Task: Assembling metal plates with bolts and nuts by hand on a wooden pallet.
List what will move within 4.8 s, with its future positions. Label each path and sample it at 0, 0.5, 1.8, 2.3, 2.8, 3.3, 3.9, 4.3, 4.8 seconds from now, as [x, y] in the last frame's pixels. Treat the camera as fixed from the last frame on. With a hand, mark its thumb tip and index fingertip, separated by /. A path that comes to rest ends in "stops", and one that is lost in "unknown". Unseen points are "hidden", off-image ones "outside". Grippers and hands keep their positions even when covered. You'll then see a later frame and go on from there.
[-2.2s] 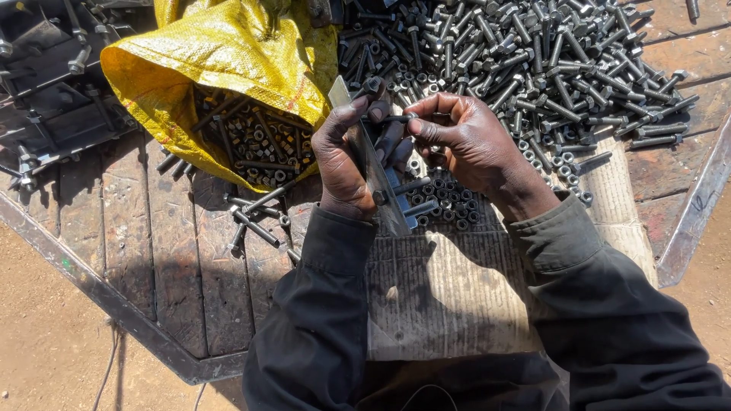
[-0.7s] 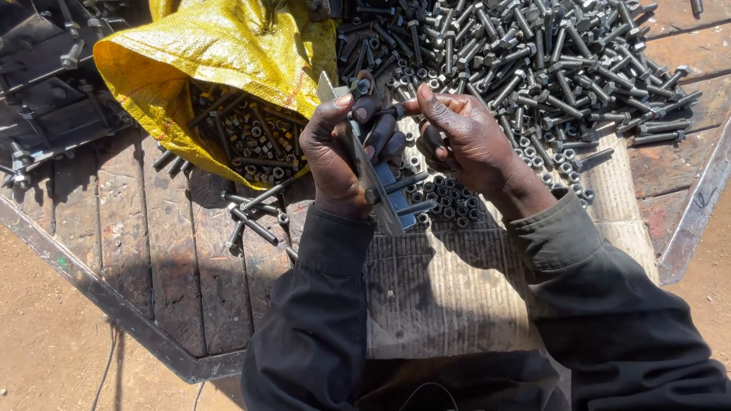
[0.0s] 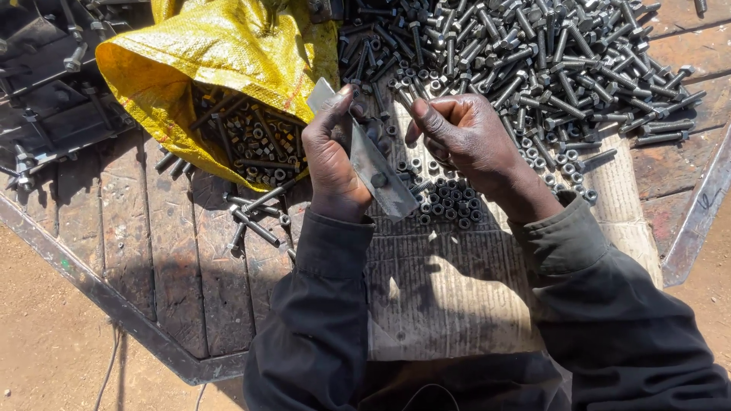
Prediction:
metal plate bracket with bolts: [363, 154] [385, 129] [356, 113] [350, 106] [357, 101] [346, 104] [352, 101] [359, 101] [346, 103]
left hand: [359, 78]/[368, 97] [400, 103]/[373, 106] [380, 116]/[373, 99] [381, 118]/[363, 85] [391, 124]/[361, 74] [373, 128]/[358, 90] [381, 124]/[358, 81] [387, 130]/[362, 70] [371, 131]/[352, 97]
right hand: [413, 100]/[410, 138] [402, 141]/[416, 152] [424, 122]/[429, 115] [413, 122]/[412, 110] [433, 78]/[420, 136] [425, 89]/[409, 109] [414, 111]/[403, 116] [433, 84]/[425, 154] [428, 87]/[414, 125]

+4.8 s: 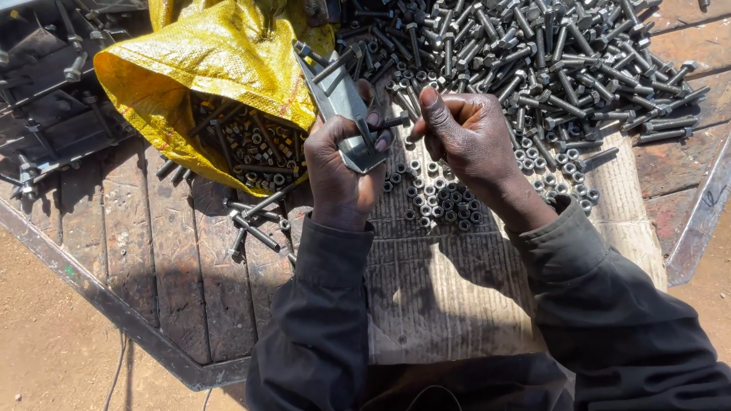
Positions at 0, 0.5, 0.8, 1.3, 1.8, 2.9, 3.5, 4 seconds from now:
metal plate bracket with bolts: [342, 107] [337, 108] [342, 108] [349, 110] [340, 107] [331, 105] [322, 106] [317, 110]
steel hex nut: hidden hidden hidden hidden [451, 117] [397, 145] [389, 149] [379, 149]
left hand: [367, 135]/[348, 101] [361, 134]/[350, 116] [370, 128]/[355, 106] [377, 132]/[360, 104] [367, 116]/[349, 92] [360, 104]/[322, 94] [348, 108]/[314, 96] [344, 108]/[312, 104]
right hand: [423, 90]/[410, 128] [424, 86]/[409, 116] [419, 90]/[404, 121] [416, 96]/[412, 139] [451, 102]/[446, 87] [391, 159]/[390, 139] [385, 163]/[390, 146] [391, 139]/[394, 171]

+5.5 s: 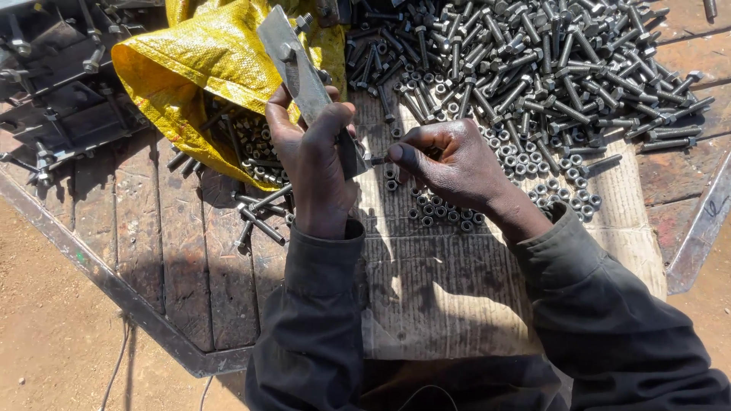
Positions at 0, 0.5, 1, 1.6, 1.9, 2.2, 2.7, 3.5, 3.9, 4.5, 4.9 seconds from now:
metal plate bracket with bolts: [310, 91] outside [73, 43] stops
metal plate bracket with bolts: hidden hidden hidden outside outside [414, 43] [395, 104] [370, 95] [360, 96] [359, 95] [369, 100]
left hand: [346, 108]/[304, 84] outside [281, 63]/[258, 43] outside outside [412, 50]/[415, 34] [395, 79]/[404, 99] [372, 73]/[386, 81] [357, 76]/[375, 85] [347, 70]/[371, 71] [359, 78]/[379, 74]
right hand: [388, 150]/[398, 171] [387, 162]/[399, 177] [437, 91]/[439, 111] [533, 37]/[516, 70] [536, 33]/[521, 66] [482, 124]/[480, 136] [470, 174]/[413, 143] [443, 182]/[430, 150] [449, 175]/[439, 138] [560, 21]/[522, 43] [504, 59]/[521, 27]

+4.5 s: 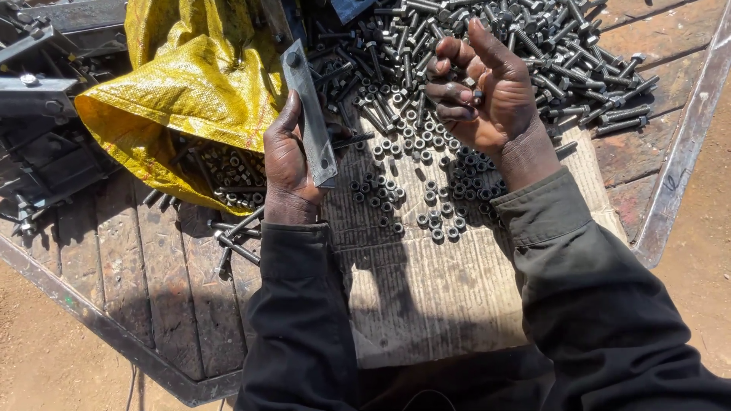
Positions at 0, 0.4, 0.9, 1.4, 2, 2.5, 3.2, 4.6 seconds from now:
metal plate bracket with bolts: [310, 114] [322, 117] [323, 111] [321, 110] [308, 112] [306, 111] [308, 114] [291, 119]
steel hex bolt: hidden hidden [475, 41] [373, 146] [351, 134] [351, 134] [352, 135] [343, 137]
steel hex nut: hidden hidden hidden hidden hidden [395, 101] [361, 125] [356, 131]
left hand: [294, 92]/[318, 90] [308, 97]/[328, 92] [305, 93]/[328, 99] [310, 94]/[317, 103] [288, 95]/[304, 96] [290, 96]/[306, 96] [287, 95]/[307, 88] [282, 87]/[305, 81]
right hand: [473, 27]/[444, 50] [448, 62]/[459, 31] [495, 4]/[472, 27] [349, 149]/[363, 153] [386, 157]/[378, 138] [397, 78]/[393, 104] [361, 121]/[382, 127] [369, 99]/[366, 124]

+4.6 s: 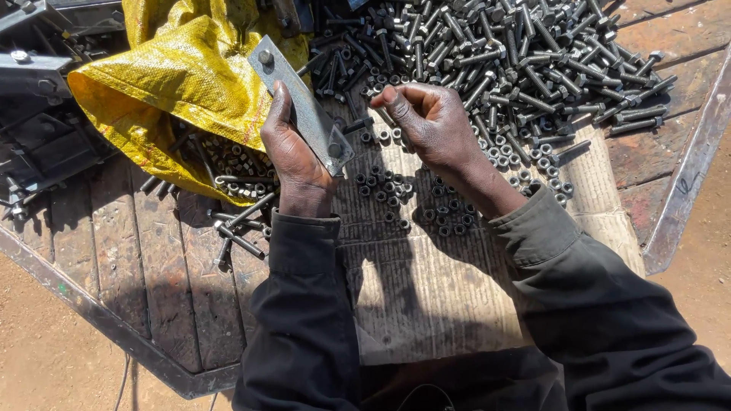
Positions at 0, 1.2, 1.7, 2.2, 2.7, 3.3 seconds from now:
metal plate bracket with bolts: [300, 106] [362, 121] [361, 122] [364, 123] [341, 123] [346, 122]
steel hex bolt: [354, 127] [396, 173] [397, 175] [400, 177] [388, 167] [391, 170]
steel hex nut: [368, 121] [405, 173] [412, 176] [408, 178] [397, 169] [401, 171]
steel hex nut: hidden [408, 81] [406, 85] [408, 92] [383, 84] [383, 85]
left hand: [292, 72]/[316, 66] [325, 80]/[366, 86] [325, 80]/[375, 80] [333, 80]/[378, 84] [312, 80]/[335, 84] [319, 79]/[341, 86]
right hand: [384, 87]/[378, 114] [403, 87]/[395, 72] [396, 93]/[400, 77] [407, 68]/[429, 114] [406, 69]/[399, 75] [409, 62]/[393, 100]

